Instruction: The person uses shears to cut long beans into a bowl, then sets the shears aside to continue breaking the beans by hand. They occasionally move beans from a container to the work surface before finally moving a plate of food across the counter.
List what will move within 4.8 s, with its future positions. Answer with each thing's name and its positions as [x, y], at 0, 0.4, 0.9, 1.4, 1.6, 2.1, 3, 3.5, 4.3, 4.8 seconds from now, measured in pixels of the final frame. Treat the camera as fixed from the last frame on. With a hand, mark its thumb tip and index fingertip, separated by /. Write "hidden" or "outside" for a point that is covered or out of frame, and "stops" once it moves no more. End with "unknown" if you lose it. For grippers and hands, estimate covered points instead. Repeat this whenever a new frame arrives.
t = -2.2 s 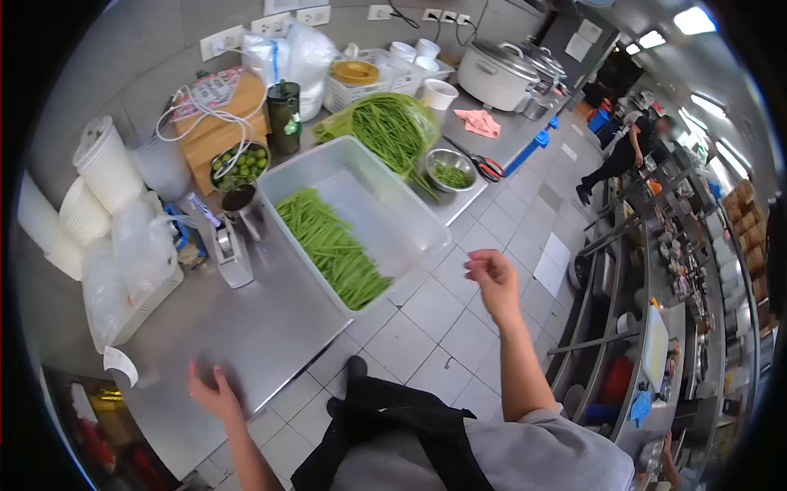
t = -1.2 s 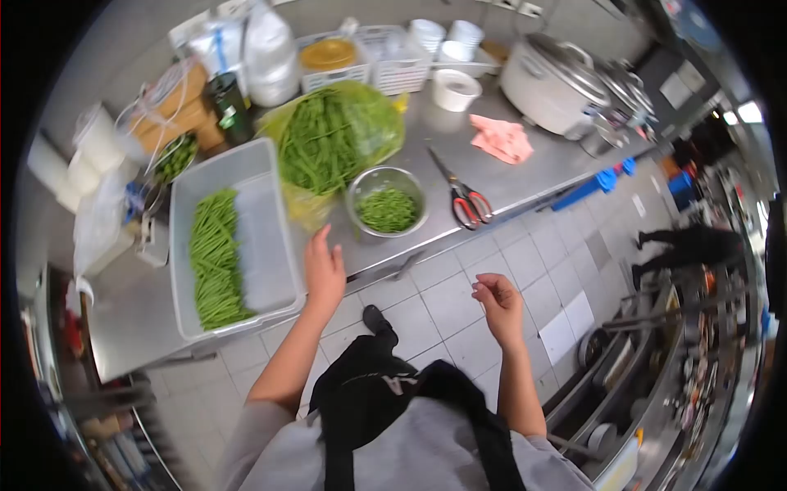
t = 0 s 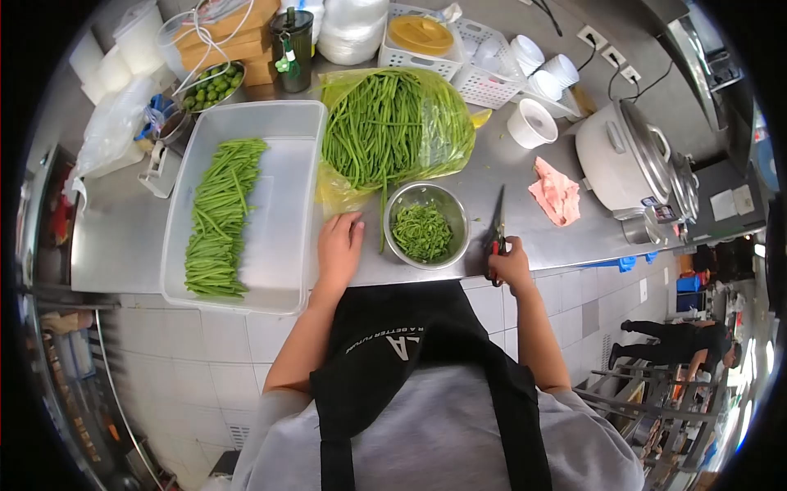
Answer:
red and black kitchen shears: [497, 236] [498, 235] [516, 258] [478, 282] [478, 282] [479, 271] [508, 208] stops
long green bean: [382, 218] [388, 187] [431, 181] [451, 207] [449, 210] [453, 223] [459, 190] [458, 198] [465, 199] [365, 177]
left hand: [361, 226]/[357, 214] [378, 201]/[371, 193] [394, 205]/[390, 206] [428, 234]/[418, 233] [426, 237]/[416, 234] [428, 251]/[421, 242] [414, 196]/[403, 194] [433, 210]/[421, 204] [445, 213]/[433, 211] [393, 191]/[366, 173]
right hand: [492, 259]/[504, 243] [486, 252]/[494, 240] [506, 265]/[511, 236] [495, 311]/[485, 291] [491, 310]/[483, 291] [490, 298]/[484, 281] [484, 233]/[479, 223] [471, 235]/[468, 229] [460, 233]/[458, 218] [457, 226]/[452, 220]

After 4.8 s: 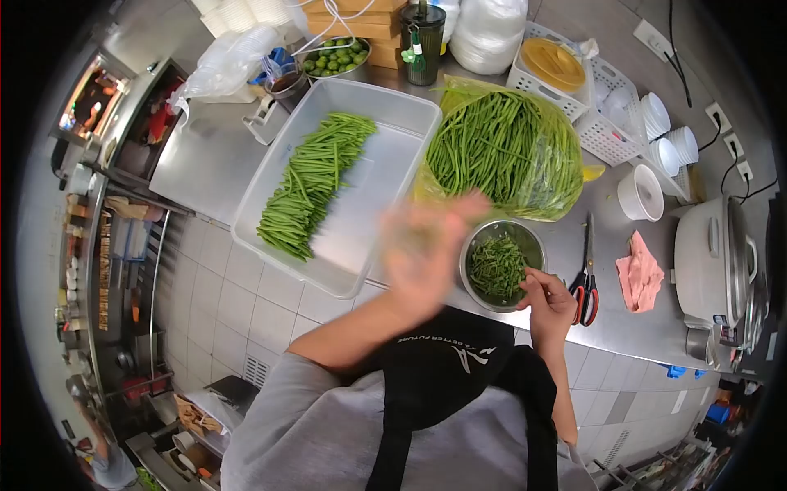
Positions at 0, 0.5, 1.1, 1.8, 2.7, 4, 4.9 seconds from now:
red and black kitchen shears: [587, 274] [586, 271] [588, 276] [552, 410] outside outside hidden
left hand: [469, 232]/[448, 205] [299, 174]/[292, 171] [302, 168]/[311, 164] [309, 107]/[313, 98] outside outside outside
right hand: [528, 279]/[527, 271] [589, 290]/[597, 276] [586, 303]/[599, 287] [547, 433]/[563, 422] outside outside outside

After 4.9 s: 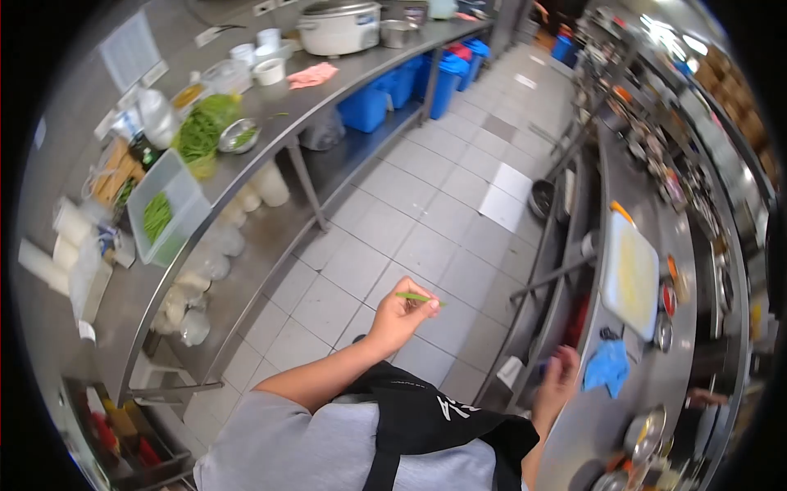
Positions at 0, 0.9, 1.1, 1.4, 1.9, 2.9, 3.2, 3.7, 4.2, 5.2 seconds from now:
short green bean: [418, 298] [275, 155] [240, 152] [144, 190] hidden hidden hidden hidden hidden hidden
long green bean: hidden hidden hidden hidden hidden [180, 149] [195, 123] [214, 129] [222, 125] [227, 126]
left hand: [433, 301]/[427, 299] [281, 147]/[281, 145] [246, 145]/[244, 143] [150, 178]/[151, 185] [153, 169]/[148, 174] [184, 143]/[182, 146] [196, 116]/[192, 123] [216, 122]/[221, 124] [227, 125]/[232, 129] [231, 125]/[233, 131]
right hand: [555, 361]/[565, 350] [298, 141]/[295, 139] [265, 132]/[264, 136] [233, 122]/[233, 121] [219, 119]/[217, 118] [226, 115]/[225, 115] [217, 109]/[215, 108] [225, 123]/[228, 120] [233, 115]/[221, 113] [231, 115]/[229, 115]

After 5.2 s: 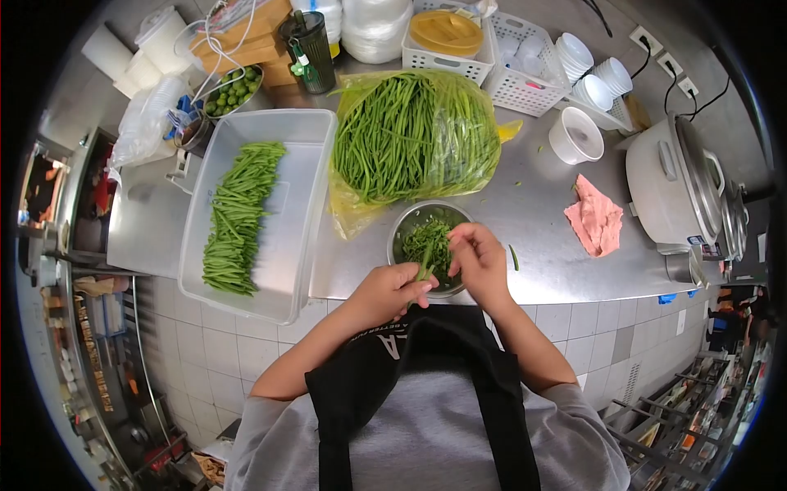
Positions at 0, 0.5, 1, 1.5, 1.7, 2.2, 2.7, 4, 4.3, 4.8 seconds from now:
long green bean: [424, 264] [390, 232] [400, 246] [390, 237] [392, 239] [275, 217] hidden hidden hidden hidden
handful of green beans: hidden hidden hidden hidden hidden hidden hidden [422, 255] [436, 265] [406, 239]
left hand: [429, 283]/[421, 293] [400, 225]/[392, 222] [409, 237]/[401, 234] [410, 232]/[401, 228] [411, 235]/[402, 230] [291, 208]/[265, 202] [200, 253]/[170, 254] [409, 270]/[408, 261] [423, 283]/[418, 280] [416, 245]/[412, 242]
right hand: [453, 243]/[451, 238] [440, 259]/[437, 251] [459, 237]/[452, 240] [439, 260]/[434, 248] [435, 263]/[432, 249] [460, 243]/[456, 243] [460, 248]/[459, 248] [459, 259]/[446, 240] [464, 239]/[456, 235] [448, 260]/[446, 251]

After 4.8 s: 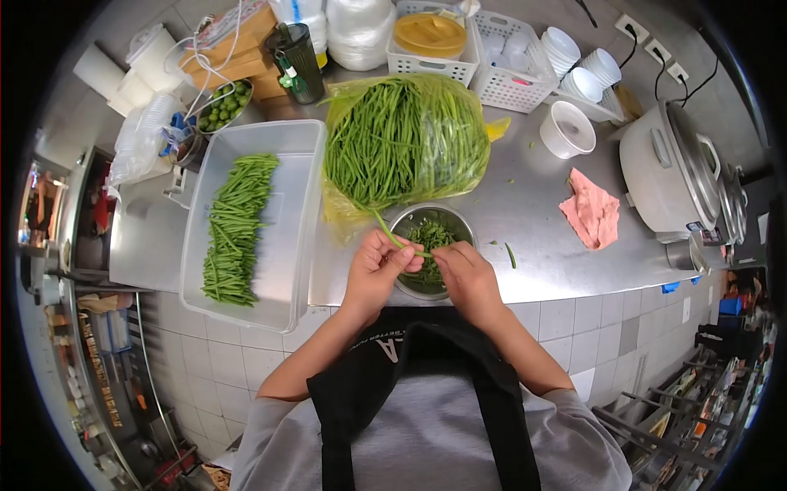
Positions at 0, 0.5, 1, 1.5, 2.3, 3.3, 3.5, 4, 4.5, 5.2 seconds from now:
handful of green beans: [398, 243] [386, 264] [334, 255] [410, 263] [388, 240] [348, 253] [343, 226] [424, 240] [400, 237] [378, 264]
left hand: [408, 248]/[404, 246] [405, 279]/[398, 270] [341, 256]/[350, 244] [415, 270]/[415, 261] [380, 236]/[398, 236] [362, 252]/[364, 254] [353, 229]/[347, 214] [433, 248]/[428, 245] [394, 230]/[406, 230] [391, 263]/[397, 262]
right hand: [441, 262]/[438, 253] [393, 202]/[382, 185] [359, 213]/[348, 205] [449, 258]/[437, 249] [435, 265]/[430, 260] [369, 171]/[368, 168] [404, 199]/[396, 180] [452, 229]/[448, 225] [444, 253]/[437, 245] [395, 217]/[386, 206]

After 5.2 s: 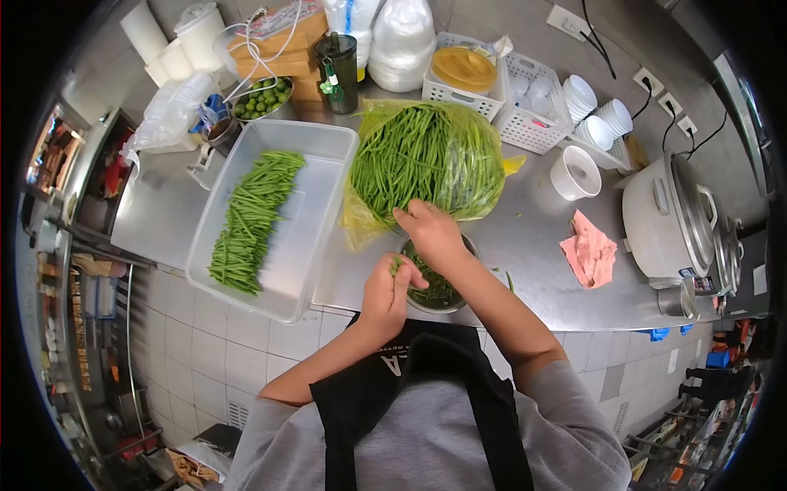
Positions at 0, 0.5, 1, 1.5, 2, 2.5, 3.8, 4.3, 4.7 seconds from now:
handful of green beans: [396, 266] [411, 246] [425, 257] [402, 248] [414, 277] [378, 244] [409, 244] [427, 261] [409, 267]
left hand: [409, 266]/[413, 268] [419, 253]/[410, 250] [430, 265]/[419, 259] [411, 248]/[408, 245] [425, 275]/[420, 267] [392, 235]/[392, 238] [421, 248]/[427, 247] [435, 265]/[435, 256] [422, 257]/[427, 261]
right hand: [412, 230]/[406, 218] [444, 263]/[429, 237] [446, 252]/[440, 247] [443, 269]/[433, 268] [438, 237]/[442, 233] [427, 192]/[427, 185] [438, 264]/[432, 256] [442, 265]/[441, 265] [447, 203]/[441, 192]

